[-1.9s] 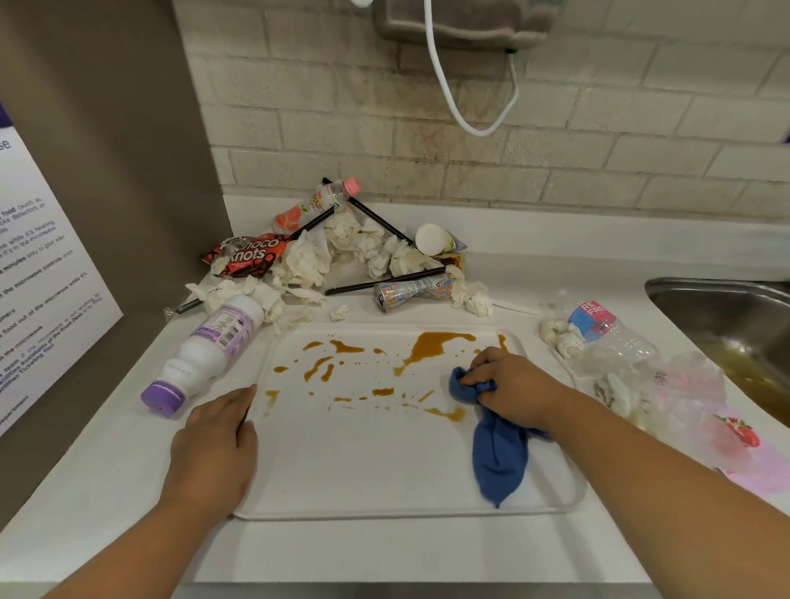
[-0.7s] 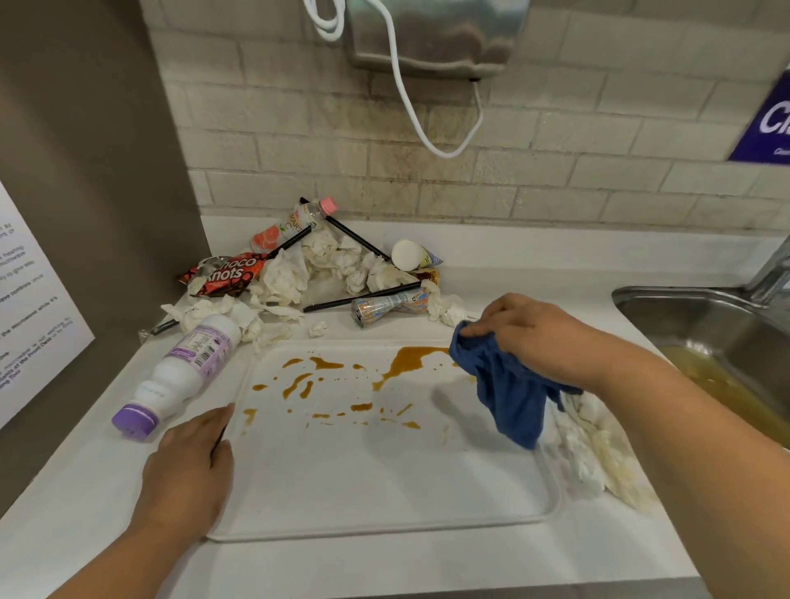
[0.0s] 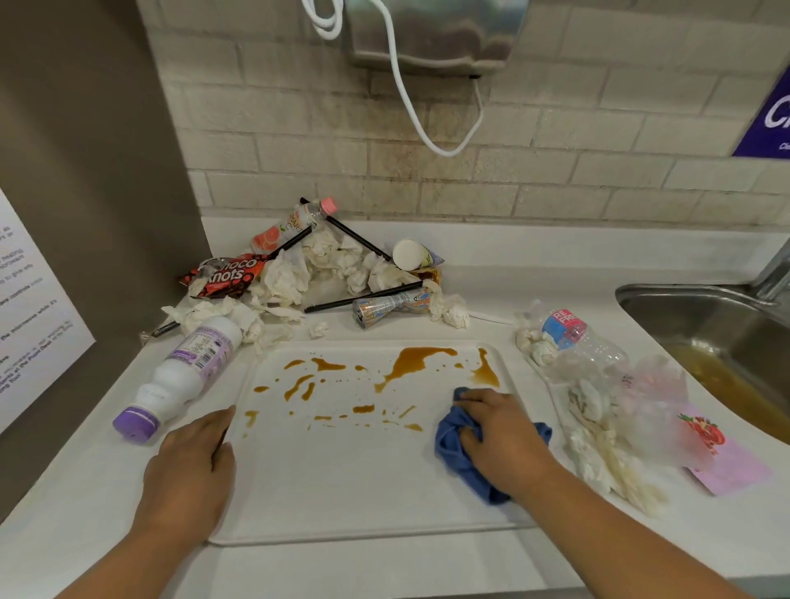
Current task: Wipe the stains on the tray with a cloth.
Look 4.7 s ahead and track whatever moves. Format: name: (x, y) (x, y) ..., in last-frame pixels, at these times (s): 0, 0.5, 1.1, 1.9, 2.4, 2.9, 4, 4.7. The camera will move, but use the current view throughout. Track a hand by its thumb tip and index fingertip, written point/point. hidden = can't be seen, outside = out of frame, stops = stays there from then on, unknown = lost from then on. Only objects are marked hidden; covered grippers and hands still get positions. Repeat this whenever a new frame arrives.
blue cloth: (467, 447) (457, 465) (471, 466) (481, 412) (481, 394) (474, 395) (497, 396) (475, 408)
right hand: (462, 413)/(450, 392) (454, 446)/(437, 425) (460, 437)/(467, 404) (478, 396)/(472, 396) (472, 374)/(466, 375) (476, 375)/(462, 380) (478, 357)/(466, 356) (465, 372)/(457, 378)

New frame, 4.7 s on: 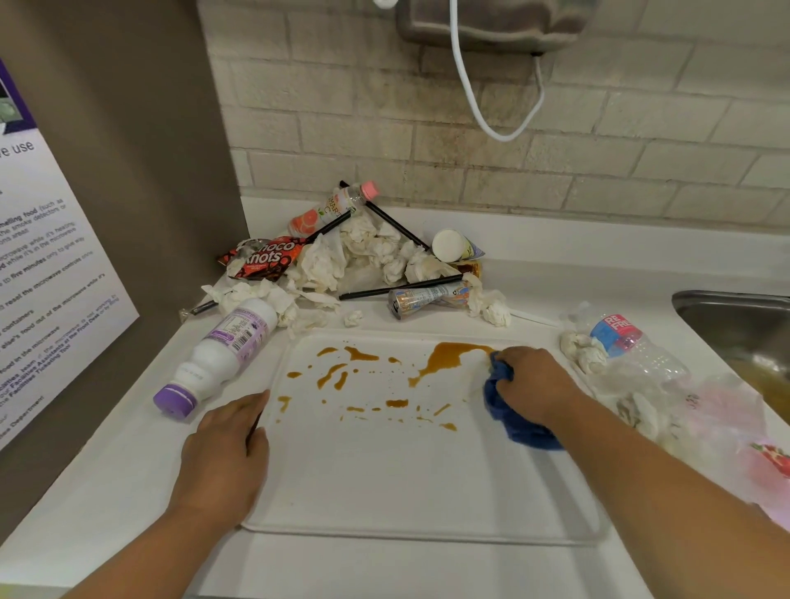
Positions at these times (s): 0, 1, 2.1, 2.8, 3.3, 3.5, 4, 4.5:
blue cloth: (515, 414) (506, 392) (484, 402) (454, 424) (445, 426) (440, 420) (461, 408) (509, 418)
right hand: (506, 375)/(497, 380) (504, 395)/(500, 363) (484, 400)/(471, 380) (456, 427)/(436, 400) (448, 424)/(424, 405) (444, 417)/(424, 401) (456, 401)/(437, 383) (481, 391)/(475, 352)

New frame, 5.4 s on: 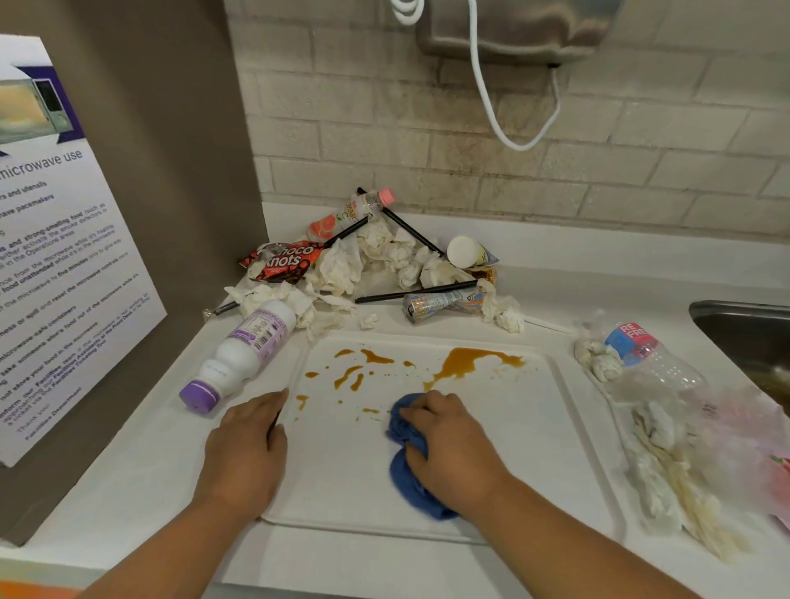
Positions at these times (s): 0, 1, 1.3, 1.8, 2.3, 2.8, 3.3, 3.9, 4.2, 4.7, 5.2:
blue cloth: (412, 459) (386, 454) (375, 456) (364, 438) (504, 431) (521, 404) (524, 397) (516, 399) (504, 415) (468, 416) (498, 418)
right hand: (411, 441)/(397, 419) (381, 432)/(361, 416) (367, 436)/(348, 420) (355, 407)/(340, 387) (505, 409)/(489, 394) (533, 376)/(526, 359) (528, 367)/(523, 357) (522, 367)/(509, 364) (504, 374)/(492, 368) (470, 393)/(455, 380) (506, 372)/(485, 372)

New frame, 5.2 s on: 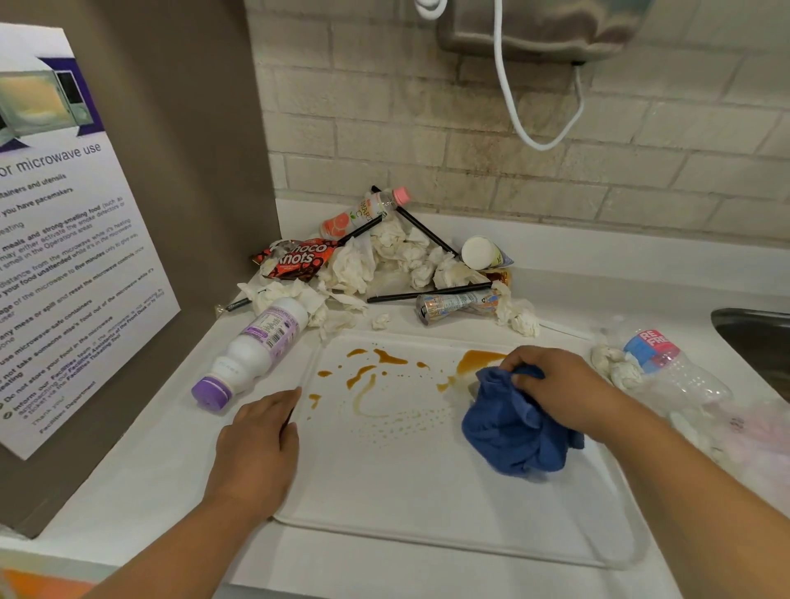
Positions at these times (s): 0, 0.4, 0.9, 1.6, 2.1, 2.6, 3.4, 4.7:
blue cloth: (513, 425) (576, 405) (476, 453) (454, 458) (473, 441) (424, 456) (386, 442) (355, 453)
right hand: (522, 378)/(501, 377) (553, 338)/(550, 333) (441, 450)/(440, 392) (436, 419)/(420, 391) (461, 406)/(447, 383) (408, 422)/(397, 398) (370, 409)/(357, 392) (332, 420)/(307, 412)

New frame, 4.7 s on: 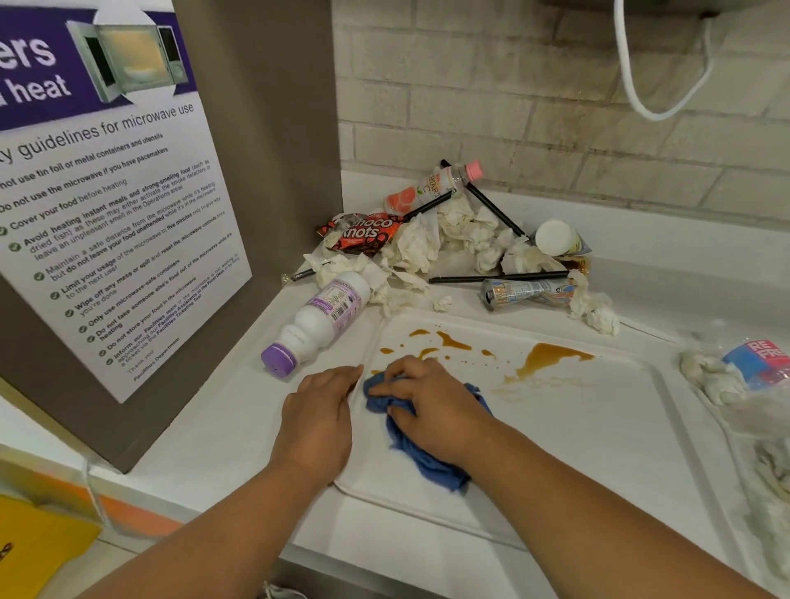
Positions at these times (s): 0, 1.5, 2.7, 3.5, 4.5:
blue cloth: (415, 435) (499, 422) (578, 419) (614, 419) (606, 407)
right hand: (393, 399)/(368, 388) (486, 378)/(464, 365) (569, 378)/(547, 361) (605, 363)/(594, 346) (601, 367)/(587, 363)

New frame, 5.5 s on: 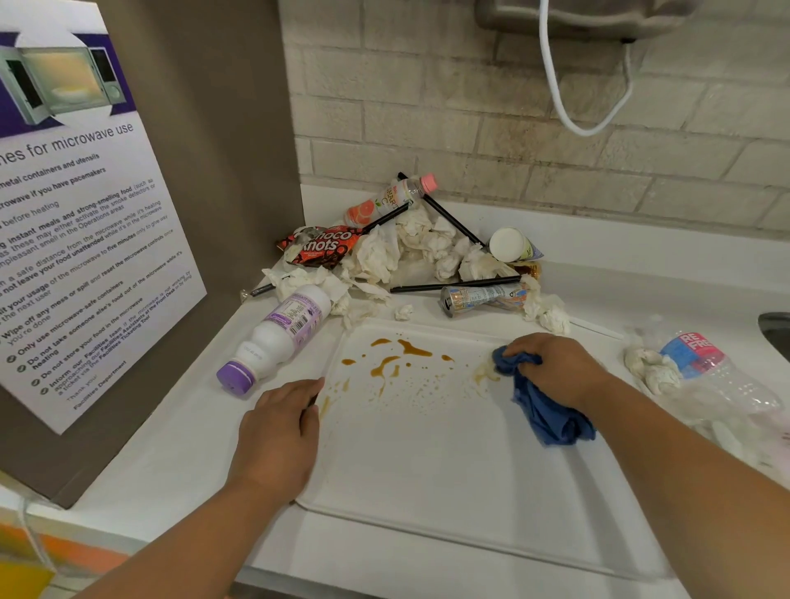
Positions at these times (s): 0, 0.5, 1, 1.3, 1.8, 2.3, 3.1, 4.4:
blue cloth: (541, 401) (518, 396) (589, 409) (557, 402) (535, 403) (566, 404) (522, 396) (511, 389)
right hand: (524, 366)/(503, 355) (512, 388)/(538, 378) (561, 369)/(585, 353) (568, 374)/(578, 368) (552, 357)/(537, 333) (567, 371)/(576, 357) (520, 372)/(517, 357) (510, 377)/(489, 349)

